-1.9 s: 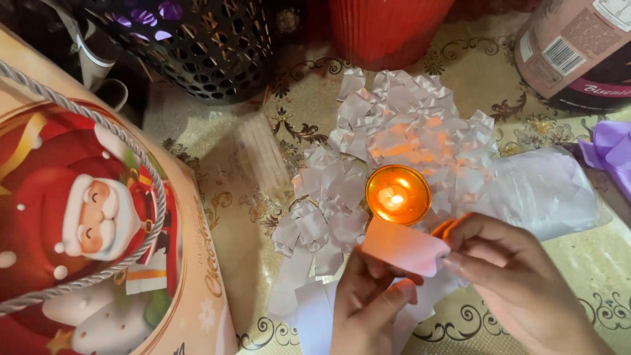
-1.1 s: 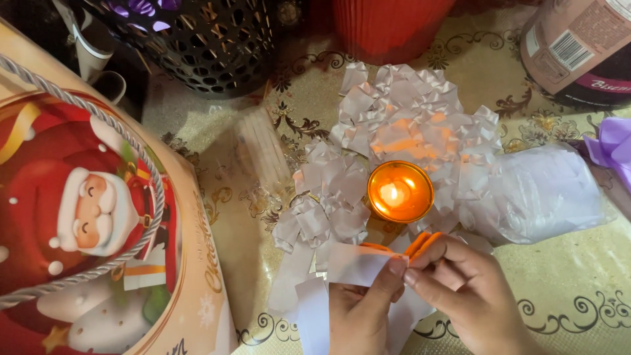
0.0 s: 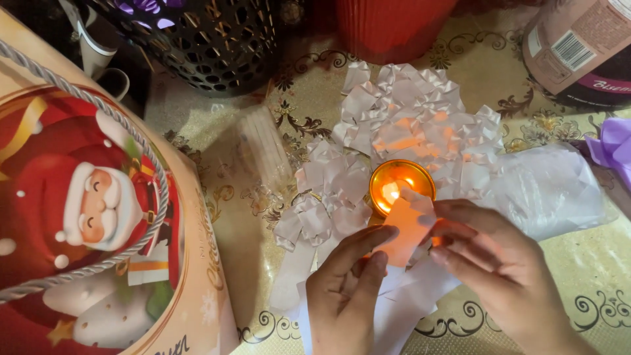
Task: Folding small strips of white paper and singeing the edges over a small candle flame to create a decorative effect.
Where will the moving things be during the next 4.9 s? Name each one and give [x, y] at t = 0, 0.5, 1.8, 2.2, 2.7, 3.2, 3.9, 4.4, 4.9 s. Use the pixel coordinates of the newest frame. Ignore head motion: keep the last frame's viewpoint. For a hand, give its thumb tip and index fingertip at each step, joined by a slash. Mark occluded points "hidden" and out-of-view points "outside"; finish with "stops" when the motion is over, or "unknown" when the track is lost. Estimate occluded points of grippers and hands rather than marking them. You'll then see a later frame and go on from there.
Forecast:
white ribbon strip: [406, 227] [410, 224] [417, 234] [412, 249] [390, 244] [409, 254] [444, 211] [432, 208] [437, 227]
left hand: [381, 258]/[392, 232] [388, 260]/[396, 232] [420, 271]/[417, 265] [418, 275]/[386, 268] [398, 268]/[368, 262] [405, 263]/[378, 254] [419, 270]/[407, 273] [426, 277]/[414, 278] [428, 275]/[426, 284]
right hand: [442, 255]/[433, 228] [421, 264]/[417, 257] [434, 261]/[461, 235] [433, 274]/[459, 242] [401, 275]/[408, 275] [426, 278]/[425, 272] [422, 207]/[424, 200] [418, 202]/[417, 194] [439, 225]/[440, 218]

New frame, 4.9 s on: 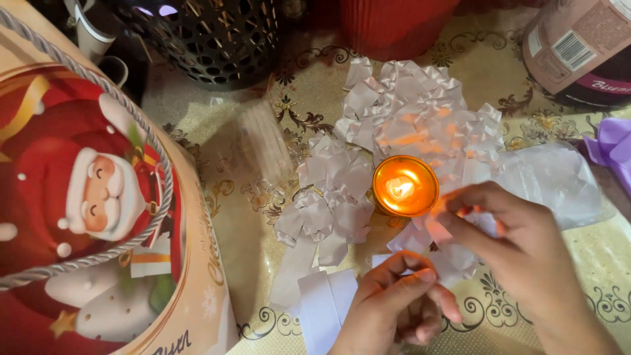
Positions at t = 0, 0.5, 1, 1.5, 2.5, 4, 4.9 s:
white ribbon strip: [441, 223] [415, 255] [401, 259] [391, 252] [402, 250] [411, 249] [432, 225]
left hand: [433, 271]/[431, 280] [408, 267]/[397, 246] [425, 275]/[392, 255] [398, 258]/[379, 240] [399, 261]/[377, 236] [395, 261]/[375, 247] [443, 287]/[452, 265]
right hand: [443, 221]/[444, 214] [449, 278]/[451, 268] [438, 277]/[446, 269] [428, 271]/[432, 265] [440, 263]/[433, 246] [446, 260]/[443, 248] [436, 219]/[437, 213]

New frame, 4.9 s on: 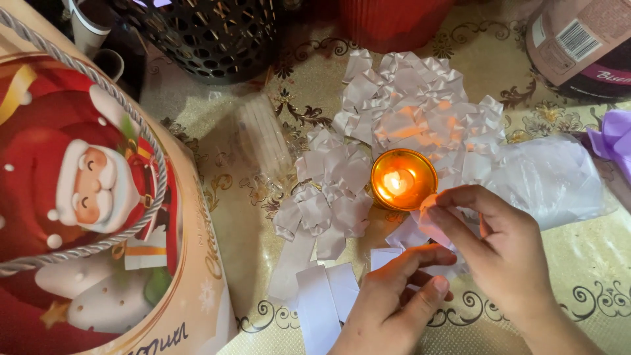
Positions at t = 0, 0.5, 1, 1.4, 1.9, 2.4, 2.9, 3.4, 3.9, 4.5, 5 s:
white ribbon strip: [433, 220] [426, 199] [425, 198] [447, 233] [407, 233] [387, 262] [399, 246] [409, 247] [428, 239] [432, 191] [429, 186]
left hand: [443, 282]/[452, 259] [451, 290]/[462, 289] [454, 294]/[464, 289] [441, 278]/[450, 270] [406, 266]/[380, 213] [408, 265]/[369, 238] [393, 253]/[366, 229] [394, 257]/[375, 248] [411, 260]/[422, 238] [390, 260]/[386, 243] [391, 266]/[387, 244]
right hand: [436, 214]/[438, 208] [427, 197]/[424, 185] [422, 193]/[424, 180] [440, 221]/[439, 216] [441, 252]/[437, 247] [426, 268]/[424, 262] [438, 256]/[429, 245] [435, 262]/[433, 261] [436, 255]/[430, 251] [437, 196]/[437, 193] [428, 189]/[419, 181]

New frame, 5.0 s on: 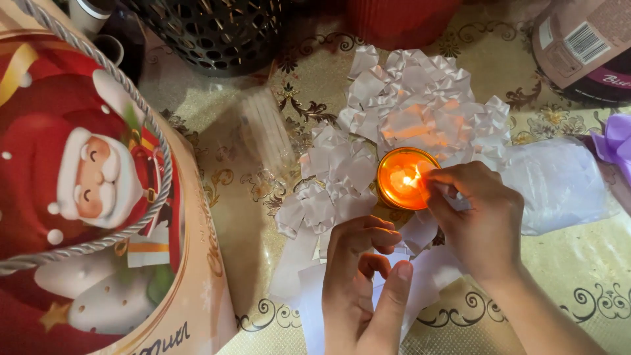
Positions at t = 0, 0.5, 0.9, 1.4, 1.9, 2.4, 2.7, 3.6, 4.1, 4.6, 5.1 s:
white ribbon strip: [434, 184] [437, 186] [436, 228] [412, 237] [416, 238] [413, 243] [367, 220] [336, 191] stops
white ribbon strip: hidden hidden hidden hidden hidden hidden hidden [415, 282] [422, 274] [408, 242] [371, 257]
left hand: [404, 265]/[400, 243] [401, 259]/[395, 238] [406, 250]/[430, 236] [427, 271]/[389, 219] [390, 251]/[370, 206] [388, 247]/[374, 230] [346, 234]/[332, 219] [394, 294]/[406, 274] [400, 324]/[438, 318] [384, 293]/[370, 273] [388, 288]/[396, 272]
right hand: [435, 187]/[427, 180] [439, 187]/[433, 184] [448, 246]/[446, 238] [437, 266]/[441, 255] [451, 259]/[450, 252] [460, 248]/[452, 244] [472, 241]/[460, 234] [438, 232]/[428, 217] [451, 244]/[423, 229] [440, 243]/[441, 241] [416, 267]/[409, 263]

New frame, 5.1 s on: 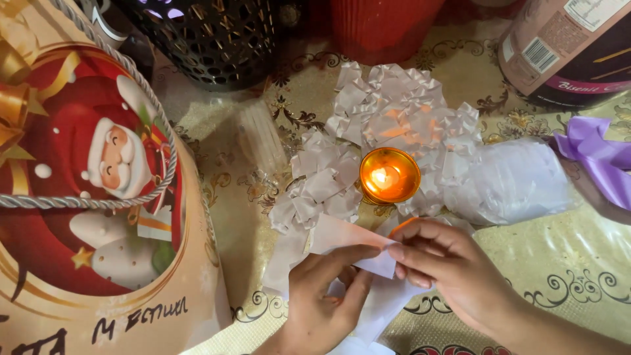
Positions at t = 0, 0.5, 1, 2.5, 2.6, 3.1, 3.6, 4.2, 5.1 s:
white ribbon strip: [353, 244] [359, 233] [358, 239] [373, 244] [374, 245] [372, 257] [350, 244] [393, 246] [412, 209]
left hand: [368, 270]/[375, 254] [367, 255]/[361, 255] [368, 262]/[356, 265] [380, 276]/[375, 276] [381, 276]/[374, 278] [380, 272]/[363, 275] [371, 264]/[361, 274] [395, 286]/[392, 251] [407, 307]/[412, 283]
right hand: [395, 253]/[390, 250] [392, 252]/[394, 249] [401, 270]/[388, 239] [393, 276]/[397, 276] [395, 276]/[403, 275] [385, 285]/[400, 266] [387, 276]/[381, 266] [418, 249]/[413, 240] [416, 189]/[411, 179]

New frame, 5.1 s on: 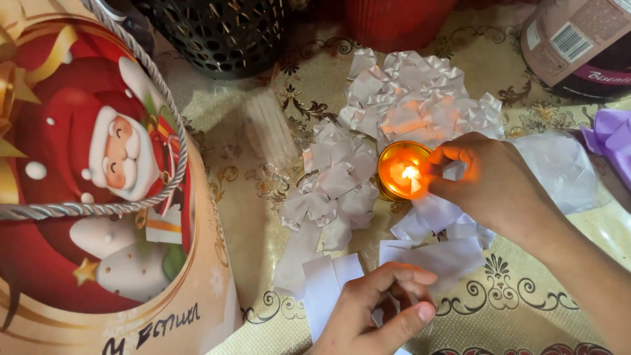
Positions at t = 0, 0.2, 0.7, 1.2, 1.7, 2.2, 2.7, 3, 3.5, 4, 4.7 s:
white ribbon strip: [430, 205] [429, 205] [433, 203] [386, 263] [386, 270] [382, 271] [400, 269] [404, 257] [405, 240] [405, 233] [410, 228]
left hand: [430, 309]/[433, 283] [429, 308]/[433, 282] [420, 291]/[423, 274] [393, 293]/[400, 240] [408, 270]/[400, 267] [408, 268]/[400, 265] [393, 256]/[385, 246] [377, 246]/[385, 248] [391, 257]/[396, 243] [391, 255]/[397, 231] [395, 262]/[402, 236]
right hand: [435, 184]/[428, 174] [432, 183]/[429, 177] [437, 182]/[433, 181] [416, 265]/[417, 261] [410, 271]/[418, 274] [405, 273]/[415, 275] [420, 246]/[417, 237] [430, 237]/[428, 226] [431, 243]/[426, 207] [415, 254]/[408, 247] [411, 257]/[425, 255]

